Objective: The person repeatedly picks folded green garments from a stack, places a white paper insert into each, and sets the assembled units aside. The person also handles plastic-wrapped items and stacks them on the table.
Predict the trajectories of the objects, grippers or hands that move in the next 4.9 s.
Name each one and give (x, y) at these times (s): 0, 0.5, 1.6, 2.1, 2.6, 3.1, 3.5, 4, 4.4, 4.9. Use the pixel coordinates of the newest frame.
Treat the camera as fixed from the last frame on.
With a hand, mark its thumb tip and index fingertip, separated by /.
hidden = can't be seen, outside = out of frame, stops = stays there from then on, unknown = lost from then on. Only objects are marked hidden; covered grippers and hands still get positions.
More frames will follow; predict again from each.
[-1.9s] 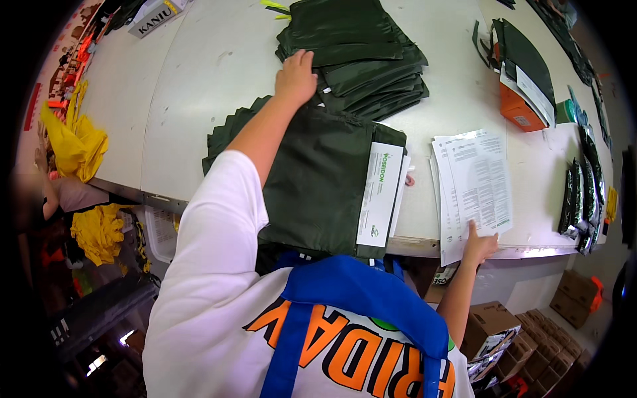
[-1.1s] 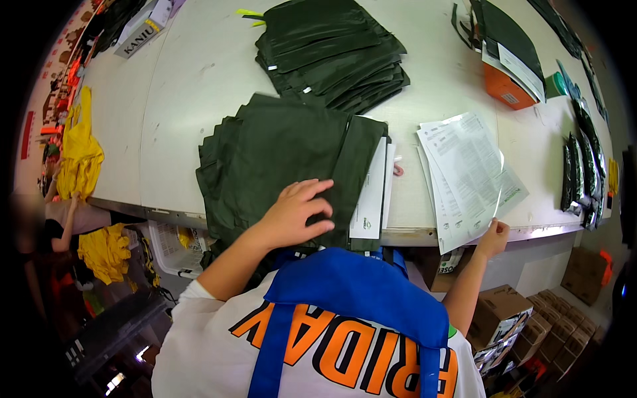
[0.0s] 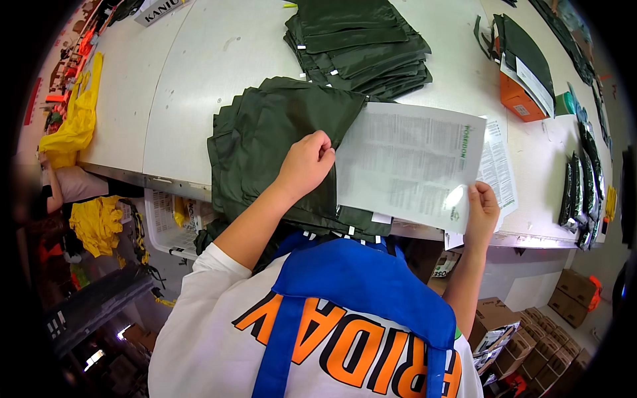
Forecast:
dark green fabric pouch: (299, 149) (321, 163) (320, 160) (320, 160) hidden hidden hidden hidden hidden hidden
white printed insert sheet: (408, 164) (383, 171) (383, 171) (383, 171) (383, 171) (383, 171) hidden hidden hidden hidden
dark green fabric pouch: (348, 22) (348, 22) (350, 23) (346, 43) (304, 138) (301, 125) (296, 140) (302, 158) (302, 158) hidden
white printed insert sheet: (500, 169) (500, 169) (489, 163) (499, 163) (419, 171) (402, 151) (372, 158) stops
dark green fabric pouch: hidden hidden hidden hidden (358, 35) (358, 35) (358, 35) (358, 35) (363, 31) (343, 110)
white printed insert sheet: hidden hidden hidden hidden hidden (479, 150) (479, 150) (479, 150) (475, 174) (486, 177)
left hand: (332, 152)/(326, 152) (345, 95)/(340, 84) (342, 75)/(342, 64) (339, 96)/(339, 86) (325, 148)/(320, 142) (328, 147)/(321, 144) (337, 158)/(329, 155) (354, 115)/(347, 107) (349, 67)/(346, 60) (331, 190)/(328, 185)
right hand: (469, 186)/(466, 185) (451, 185)/(456, 182) (508, 217)/(503, 213) (511, 235)/(509, 230) (481, 204)/(477, 198) (457, 179)/(450, 176) (399, 179)/(393, 177) (430, 183)/(430, 180) (477, 218)/(491, 228) (500, 220)/(494, 224)

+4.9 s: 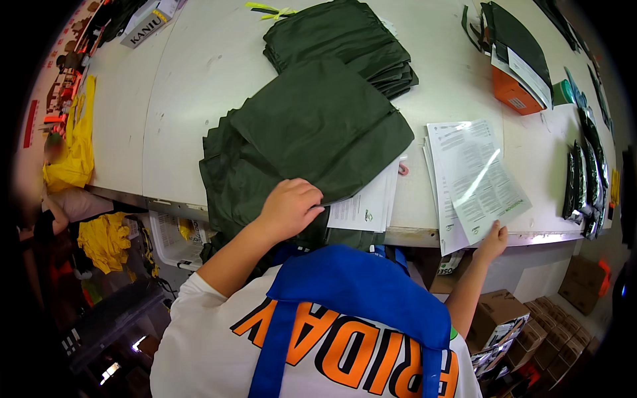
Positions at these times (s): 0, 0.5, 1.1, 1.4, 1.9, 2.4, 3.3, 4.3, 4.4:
dark green fabric pouch: (320, 129) (305, 131) (297, 139) (305, 154) (251, 149) stops
white printed insert sheet: (480, 181) (424, 189) (411, 190) (379, 198) (273, 202) (279, 195) (279, 195) (315, 202) (306, 202)
dark green fabric pouch: hidden hidden hidden hidden (352, 153) (357, 142) (352, 122) (328, 118) (328, 118)
white printed insert sheet: hidden (471, 136) (471, 136) (471, 136) (467, 177) (467, 181) (439, 196) (374, 169) (368, 170)
left hand: (319, 207)/(315, 203) (338, 160)/(333, 151) (340, 167)/(338, 165) (345, 183)/(343, 178) (246, 180)/(243, 173) (353, 178)/(349, 168) (367, 161)/(362, 158) (278, 192)/(275, 189) (276, 195)/(272, 193)
right hand: (499, 221)/(493, 225) (488, 220)/(483, 214) (477, 197)/(470, 193) (416, 195)/(415, 190) (462, 213)/(488, 221) (472, 222)/(490, 228) (498, 225)/(495, 224) (360, 214)/(359, 205) (370, 210)/(371, 201)

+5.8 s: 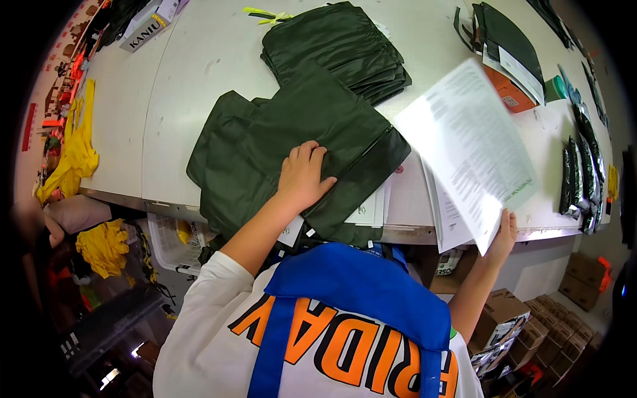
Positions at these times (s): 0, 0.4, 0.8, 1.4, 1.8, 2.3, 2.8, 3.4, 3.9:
dark green fabric pouch: (323, 139) (317, 137) (315, 165) (314, 164) (314, 164) hidden hidden hidden hidden
white printed insert sheet: (468, 154) (415, 187) (384, 189) stops
dark green fabric pouch: (330, 38) (330, 38) (330, 38) (340, 43) (347, 21) (354, 154) (345, 150) (339, 154) (324, 145)
white printed insert sheet: hidden (463, 138) (463, 138) (462, 177) (462, 181) (467, 182) (474, 184) (478, 187) (464, 189)
left hand: (331, 176)/(327, 156) (334, 158)/(328, 157) (352, 166)/(348, 160) (316, 82)/(314, 76) (305, 47)/(306, 40) (340, 202)/(341, 192) (334, 186)/(343, 167) (333, 183)/(338, 164) (335, 178)/(334, 172)
right hand: (506, 212)/(503, 208) (474, 213)/(470, 211) (408, 193)/(411, 187) (464, 217)/(487, 227) (467, 220)/(483, 227) (474, 225)/(475, 229) (481, 221)/(479, 221) (490, 230)/(489, 225) (493, 240)/(490, 230)

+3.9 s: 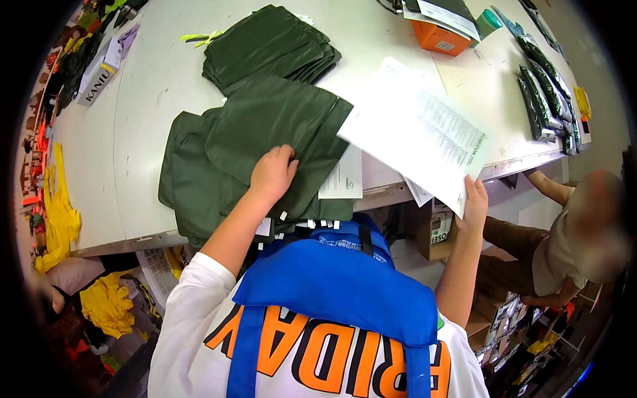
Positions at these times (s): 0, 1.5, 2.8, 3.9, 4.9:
dark green fabric pouch: (274, 134) (246, 170) hidden hidden hidden
white printed insert sheet: (418, 131) (284, 218) (284, 218) (284, 218) hidden
dark green fabric pouch: (267, 45) (268, 44) (280, 130) (269, 135) (264, 149)
white printed insert sheet: hidden (425, 136) (403, 166) (344, 152) (330, 158)
white printed insert sheet: hidden hidden (397, 96) (397, 96) (428, 132)
left hand: (293, 162)/(289, 156) (255, 90)/(251, 79) (302, 158)/(293, 152) (309, 160)/(303, 161) (252, 70)/(247, 63)
right hand: (470, 176)/(464, 168) (447, 175)/(455, 180) (467, 193)/(460, 188) (356, 175)/(355, 175) (459, 174)/(455, 180)

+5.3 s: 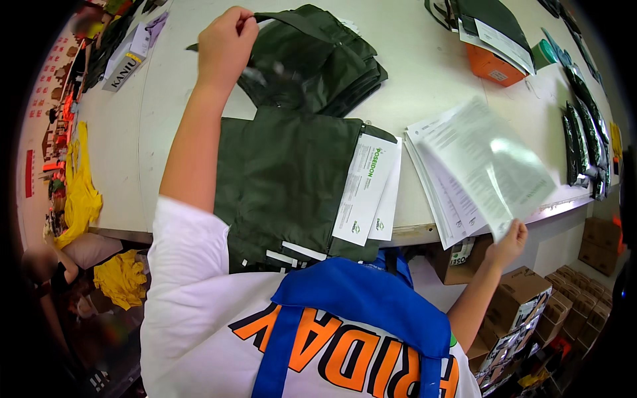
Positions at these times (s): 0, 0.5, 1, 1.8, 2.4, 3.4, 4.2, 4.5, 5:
dark green fabric pouch: (279, 50) (279, 149) (284, 152) (293, 171) (293, 171) hidden hidden hidden hidden
white printed insert sheet: (486, 167) (386, 196) (378, 172) (353, 177) (353, 177) hidden hidden hidden hidden
dark green fabric pouch: hidden (290, 57) (290, 57) (305, 51) (274, 92) (284, 159) (298, 180) (298, 180) hidden
white printed insert sheet: hidden (468, 169) (468, 169) (466, 165) (432, 157) (383, 186) (355, 184) stops
dark green fabric pouch: hidden hidden hidden hidden hidden (284, 61) (300, 52) (296, 41) (306, 134)
left hand: (255, 23)/(254, 17) (284, 191)/(279, 193) (301, 197)/(297, 196) (288, 81)/(285, 73) (259, 114)/(254, 113) (302, 207)/(298, 207) (307, 91)/(296, 76) (295, 70)/(289, 63) (307, 199)/(304, 179)
right hand: (515, 221)/(513, 221) (465, 207)/(464, 208) (427, 194)/(427, 194) (477, 212)/(492, 218) (504, 214)/(499, 210) (473, 201)/(468, 198) (468, 206)/(496, 211) (483, 209)/(490, 214) (497, 206)/(499, 210)

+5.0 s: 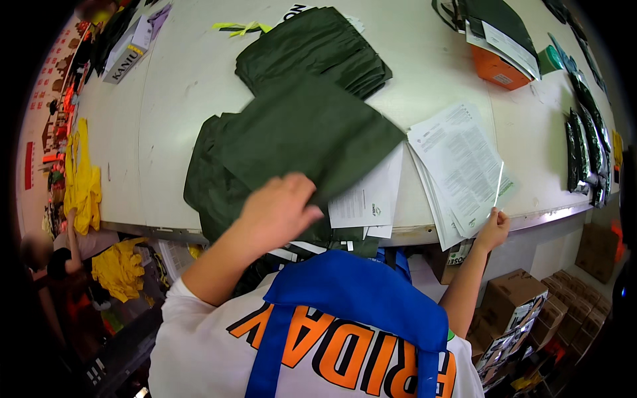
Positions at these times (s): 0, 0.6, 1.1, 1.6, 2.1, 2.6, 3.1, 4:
dark green fabric pouch: (309, 134) (312, 156) (295, 156) (281, 166) (277, 162) (285, 173) (285, 175) (281, 181)
white printed insert sheet: (463, 164) (463, 177) (397, 182) (376, 185) (374, 179) (376, 182) (377, 180) (370, 181)
left hand: (307, 198)/(305, 177) (320, 168)/(315, 167) (334, 173)/(328, 173) (329, 180)/(325, 181) (329, 180)/(325, 180) (254, 132)/(242, 127) (251, 116)/(250, 115) (249, 149)/(241, 139)
right hand: (496, 209)/(498, 212) (518, 215)/(516, 216) (441, 192)/(445, 186) (391, 190)/(388, 182) (392, 179)/(386, 173) (387, 184)/(383, 175) (386, 183)/(383, 174) (378, 184)/(374, 179)

